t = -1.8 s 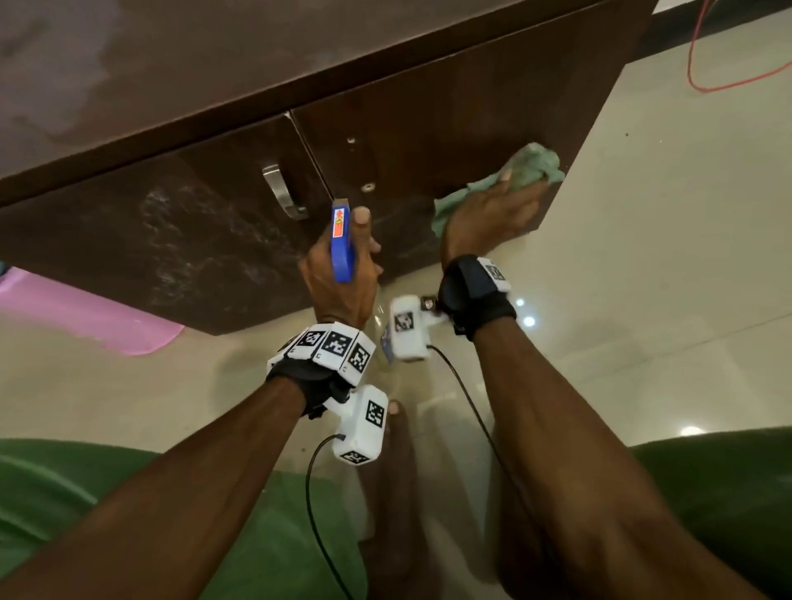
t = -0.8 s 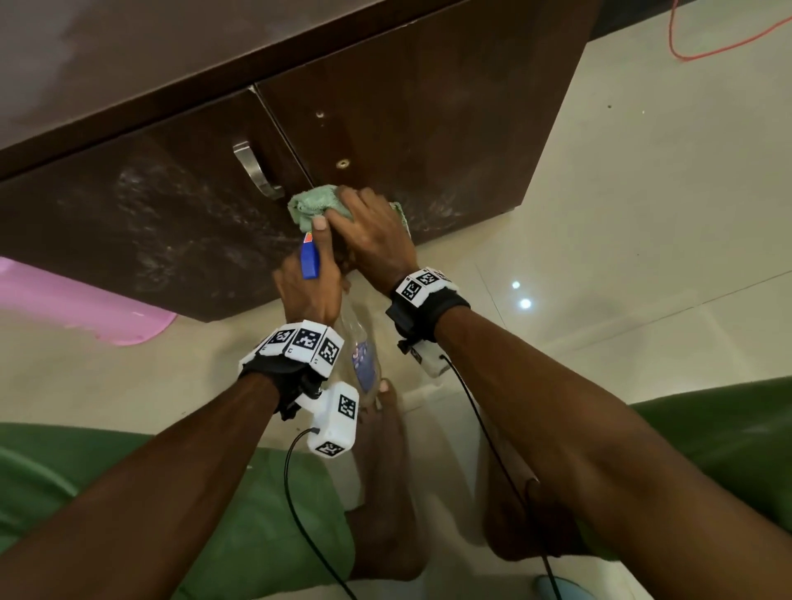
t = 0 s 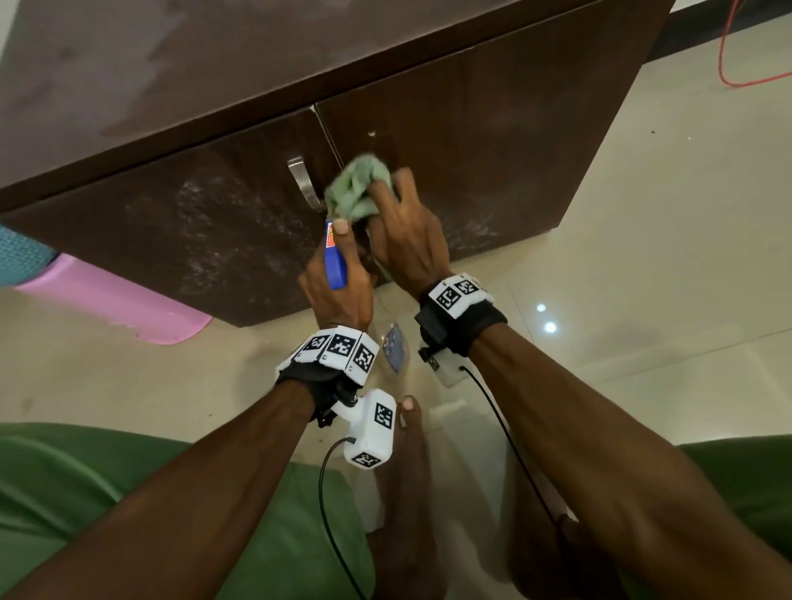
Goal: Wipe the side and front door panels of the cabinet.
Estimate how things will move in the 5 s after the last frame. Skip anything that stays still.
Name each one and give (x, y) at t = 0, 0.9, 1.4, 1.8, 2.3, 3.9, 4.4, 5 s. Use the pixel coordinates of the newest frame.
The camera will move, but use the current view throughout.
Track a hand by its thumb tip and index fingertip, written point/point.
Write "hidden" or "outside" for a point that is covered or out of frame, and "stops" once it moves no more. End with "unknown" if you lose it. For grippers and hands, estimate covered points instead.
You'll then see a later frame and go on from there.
clear spray bottle with blue trigger head: (382, 315) (393, 309) (405, 313) (410, 311) (418, 306) (436, 309) (432, 310) (397, 325)
light green rag: (358, 187) (457, 224) (394, 195) (468, 253) (507, 231) (527, 236) (528, 226) (424, 260)
left hand: (336, 221)/(359, 268) (356, 209)/(384, 249) (379, 208)/(398, 248) (420, 206)/(421, 250) (433, 203)/(432, 249) (455, 205)/(450, 256) (453, 206)/(446, 255) (407, 210)/(411, 263)
right hand: (365, 206)/(364, 186) (458, 246)/(470, 218) (394, 229)/(405, 202) (470, 249)/(498, 239) (504, 239)/(513, 228) (510, 223)/(511, 231) (561, 226)/(526, 230) (407, 262)/(397, 275)

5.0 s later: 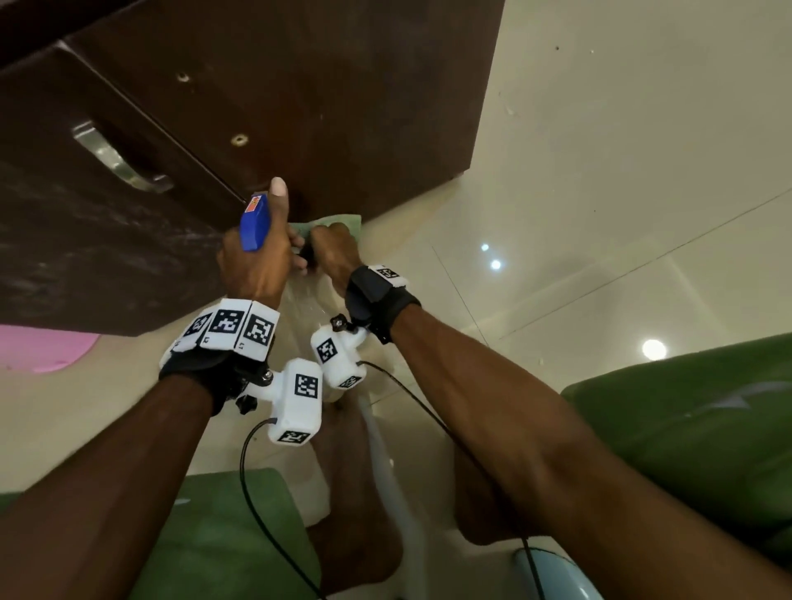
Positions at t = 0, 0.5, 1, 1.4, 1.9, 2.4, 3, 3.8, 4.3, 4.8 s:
clear spray bottle with blue trigger head: (295, 312) (257, 342) (74, 374) (128, 384) (74, 434) (66, 441) (98, 426) (125, 418) (140, 400) (149, 396)
light green rag: (329, 226) (237, 186) outside outside outside outside (96, 288) (151, 297) (110, 281) (143, 277)
left hand: (276, 173)/(299, 236) (187, 209)/(226, 263) outside outside/(42, 329) outside/(22, 364) outside/(3, 373) outside/(35, 378) outside/(74, 371) outside/(94, 346) outside/(97, 330)
right hand: (310, 232)/(301, 248) (236, 226)/(244, 224) (48, 154)/outside outside outside outside (132, 331)/(116, 330) (161, 333)/(148, 329) (121, 318)/(97, 322) (148, 325)/(138, 319)

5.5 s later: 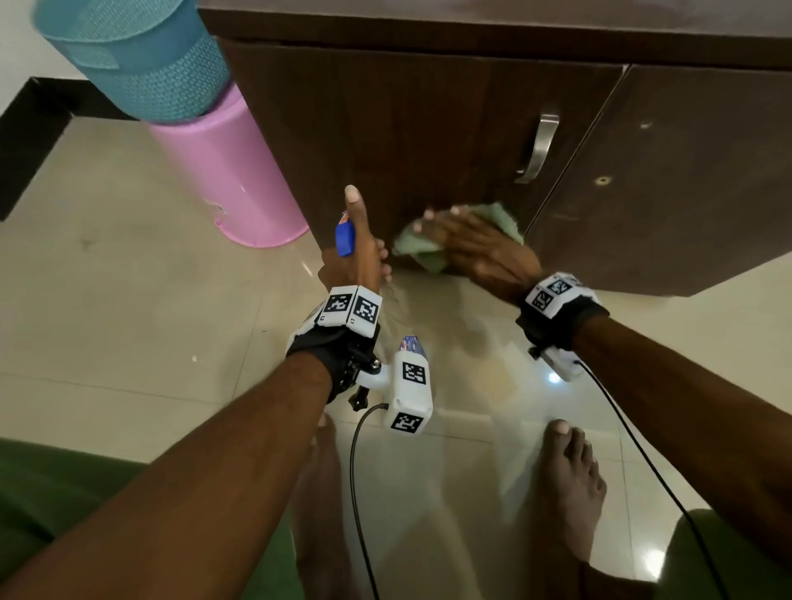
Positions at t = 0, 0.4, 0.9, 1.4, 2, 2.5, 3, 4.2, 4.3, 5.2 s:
clear spray bottle with blue trigger head: (392, 312) (404, 318) (410, 325) (393, 331) (433, 339) (450, 340) (467, 345) (491, 338) (492, 335) (471, 330)
light green rag: (455, 231) (457, 226) (417, 205) (428, 260) (472, 243) (496, 205) (609, 125) (782, 130) (667, 109) (510, 135)
left hand: (348, 188)/(385, 240) (368, 190)/(400, 238) (367, 212)/(398, 251) (347, 214)/(380, 260) (399, 220)/(425, 268) (426, 215)/(450, 268) (456, 217)/(474, 263) (487, 199)/(507, 240) (491, 196)/(508, 234) (468, 181)/(484, 245)
right hand: (448, 250)/(426, 232) (464, 242)/(437, 219) (410, 238)/(397, 208) (436, 291)/(437, 283) (468, 261)/(448, 244) (496, 217)/(475, 197) (611, 180)/(620, 134) (750, 158)/(772, 134) (639, 149)/(656, 119) (510, 165)/(525, 164)

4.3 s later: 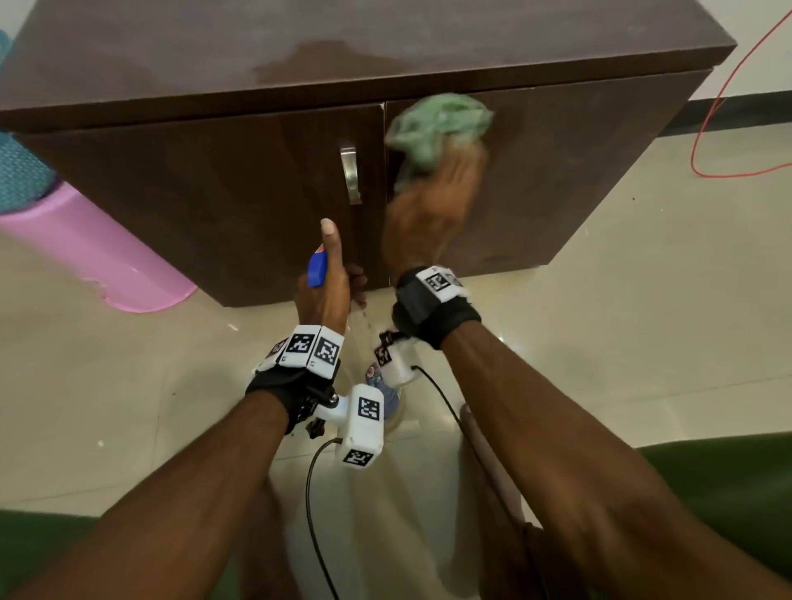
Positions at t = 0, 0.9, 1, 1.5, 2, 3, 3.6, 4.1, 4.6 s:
clear spray bottle with blue trigger head: (364, 339) (335, 341) (333, 342) (330, 336) (336, 336) (315, 343) (303, 353) (335, 336) (294, 342)
light green rag: (436, 127) (326, 168) (340, 165) (352, 168) (357, 185) (364, 252) (346, 161) (351, 188) (300, 190)
left hand: (327, 221)/(356, 249) (293, 214)/(333, 263) (288, 219)/(330, 265) (284, 228)/(320, 271) (299, 217)/(328, 249) (281, 220)/(317, 267) (280, 216)/(312, 260) (309, 202)/(338, 239) (260, 197)/(293, 238)
right hand: (426, 162)/(434, 136) (335, 192)/(346, 189) (347, 199)/(355, 191) (327, 174)/(367, 177) (357, 188)/(375, 186) (371, 281)/(373, 260) (347, 200)/(359, 173) (356, 208)/(358, 182) (296, 210)/(315, 191)

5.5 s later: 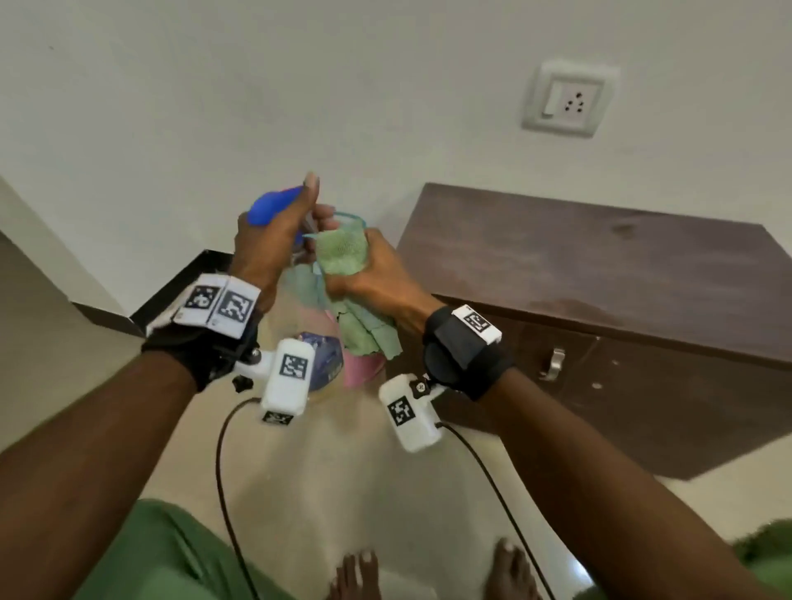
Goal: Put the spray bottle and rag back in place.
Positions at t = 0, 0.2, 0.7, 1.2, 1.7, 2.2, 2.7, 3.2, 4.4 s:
clear spray bottle with blue trigger head: (304, 303) (288, 208) (295, 152) (324, 190) (324, 189) (316, 176) stops
light green rag: (351, 282) (327, 238) (327, 172) (364, 218) (349, 237) (317, 250) (301, 239) (304, 226) (315, 260)
left hand: (316, 178)/(328, 208) (302, 89)/(326, 128) (309, 173)/(308, 165) (327, 209)/(323, 197) (329, 227)/(316, 216) (305, 205)/(323, 242) (287, 205)/(302, 222) (276, 231)/(283, 223) (309, 239)/(321, 239)
right hand: (313, 285)/(318, 251) (286, 235)/(292, 212) (294, 165)/(315, 146) (354, 203)/(372, 202) (339, 215)/(355, 216) (298, 224)/(311, 223) (311, 211)/(322, 220) (327, 222)/(327, 215) (322, 240)/(326, 231)

